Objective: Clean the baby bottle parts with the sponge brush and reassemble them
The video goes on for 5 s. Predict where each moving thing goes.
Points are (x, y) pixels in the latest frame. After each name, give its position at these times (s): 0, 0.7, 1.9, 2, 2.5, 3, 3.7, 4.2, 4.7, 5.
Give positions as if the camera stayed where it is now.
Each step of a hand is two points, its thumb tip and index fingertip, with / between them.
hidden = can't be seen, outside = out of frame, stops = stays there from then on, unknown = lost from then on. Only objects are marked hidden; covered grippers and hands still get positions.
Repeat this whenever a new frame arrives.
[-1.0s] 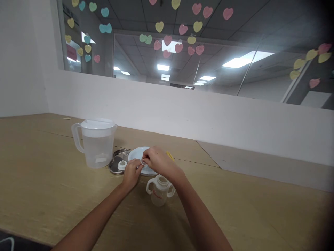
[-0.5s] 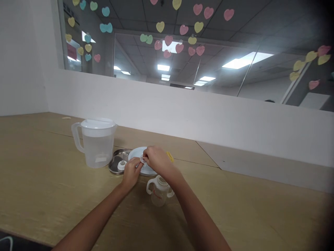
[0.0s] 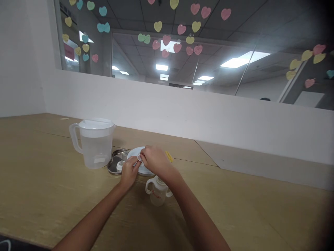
bottle straw with white disc and weight: (139, 160) (139, 160) (137, 161) (137, 161) (140, 161) (141, 161) (142, 162) (141, 158) (142, 165) (147, 167)
thin wire straw brush: hidden hidden hidden hidden (141, 154) (139, 151) (141, 151) (155, 143) (162, 145) (161, 149)
left hand: (141, 159)/(141, 166) (140, 159)/(142, 163) (138, 162)/(137, 169) (138, 162)/(137, 170) (139, 161)/(140, 168) (139, 160)/(143, 165) (141, 161)/(143, 166) (138, 157)/(141, 157) (138, 161)/(143, 164) (142, 165)/(146, 168)
right hand: (142, 155)/(144, 159) (143, 154)/(144, 157) (138, 152)/(137, 153) (138, 151)/(137, 153) (143, 146)/(139, 151) (144, 144)/(140, 147) (149, 141)/(147, 143) (167, 132)/(165, 133) (171, 134)/(169, 135) (169, 137)/(168, 139)

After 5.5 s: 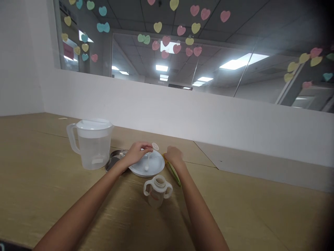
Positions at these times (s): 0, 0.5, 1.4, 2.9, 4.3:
bottle straw with white disc and weight: (150, 155) (153, 158) (163, 168) (160, 184) (160, 184)
bottle nipple with white screw collar: (118, 166) (118, 166) hidden (137, 165) (165, 157)
left hand: (153, 149)/(155, 150) (163, 153)/(165, 152) (123, 161)/(124, 161) (130, 159)/(132, 163) (157, 199)/(155, 169)
right hand: (167, 155)/(167, 153) (159, 144)/(160, 149) (159, 154)/(164, 157) (136, 176)/(137, 167) (162, 165)/(160, 155)

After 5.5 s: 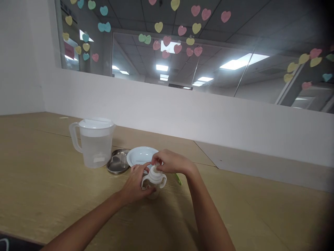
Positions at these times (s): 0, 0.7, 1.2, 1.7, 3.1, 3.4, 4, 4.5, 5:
left hand: (153, 188)/(151, 164) (154, 188)/(151, 164) (154, 188)/(151, 164) (154, 188)/(151, 166) (153, 185)/(150, 161) (155, 183)/(149, 159) (156, 183)/(149, 162) (131, 159)/(132, 151) (123, 160)/(127, 152)
right hand: (159, 168)/(154, 166) (157, 166)/(153, 160) (152, 161)/(155, 161) (148, 163)/(154, 162) (150, 174)/(153, 159) (155, 181)/(148, 163) (150, 174)/(151, 165) (144, 173)/(150, 160) (145, 164)/(151, 158)

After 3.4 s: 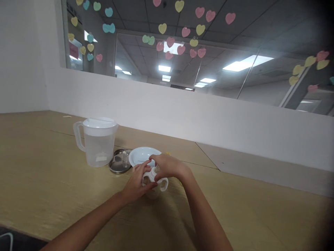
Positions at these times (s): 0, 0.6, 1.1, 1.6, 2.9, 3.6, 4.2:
clear plastic bottle cap: (122, 157) (122, 157) (124, 157) (125, 157) (157, 165) (156, 167) (155, 167)
left hand: (156, 183)/(151, 159) (158, 184)/(151, 162) (133, 159)/(134, 152) (125, 159)/(128, 152) (154, 185)/(151, 161) (155, 184)/(153, 168) (155, 183)/(153, 169)
right hand: (157, 181)/(150, 163) (152, 174)/(153, 166) (146, 174)/(152, 161) (147, 165)/(153, 159) (159, 175)/(155, 161) (158, 179)/(155, 165) (159, 181)/(155, 165)

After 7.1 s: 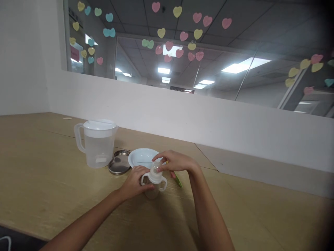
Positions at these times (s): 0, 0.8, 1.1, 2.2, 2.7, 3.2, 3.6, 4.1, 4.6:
bottle nipple with white screw collar: (156, 173) (156, 173) (156, 173) (156, 173) (155, 172) (154, 171) (155, 171) (158, 171) (159, 166)
clear plastic bottle cap: (158, 166) (158, 165) (158, 162) (153, 161) (146, 163) stops
right hand: (157, 171)/(152, 163) (157, 169)/(153, 161) (158, 164)/(154, 154) (155, 164)/(154, 162) (152, 177)/(157, 172) (154, 178)/(154, 170) (159, 179)/(150, 171) (157, 165)/(162, 165) (164, 159)/(157, 161)

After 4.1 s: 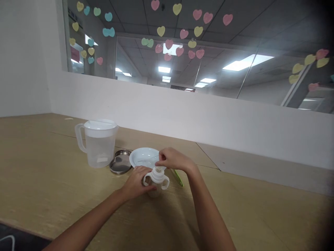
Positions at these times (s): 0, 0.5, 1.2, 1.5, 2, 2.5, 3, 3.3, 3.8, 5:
bottle straw with white disc and weight: hidden hidden (151, 155) (150, 156) (147, 158) (147, 161) hidden hidden hidden hidden
bottle nipple with white screw collar: (159, 170) (160, 166) (158, 145) (156, 147) (153, 155) (155, 160) (163, 161) (162, 161) (150, 163) (139, 164)
left hand: (157, 188)/(155, 172) (157, 188)/(155, 172) (155, 189)/(154, 169) (152, 180)/(152, 165) (142, 167)/(144, 159) (142, 166)/(143, 158) (142, 167)/(143, 162) (142, 167)/(142, 167) (146, 173)/(145, 157) (142, 167)/(142, 158)
right hand: (158, 165)/(163, 165) (165, 159)/(158, 160) (165, 140)/(161, 140) (161, 143)/(158, 143) (157, 150)/(153, 150) (160, 155)/(157, 154) (170, 156)/(167, 156) (168, 155)/(166, 156) (152, 156)/(152, 158) (145, 161)/(142, 161)

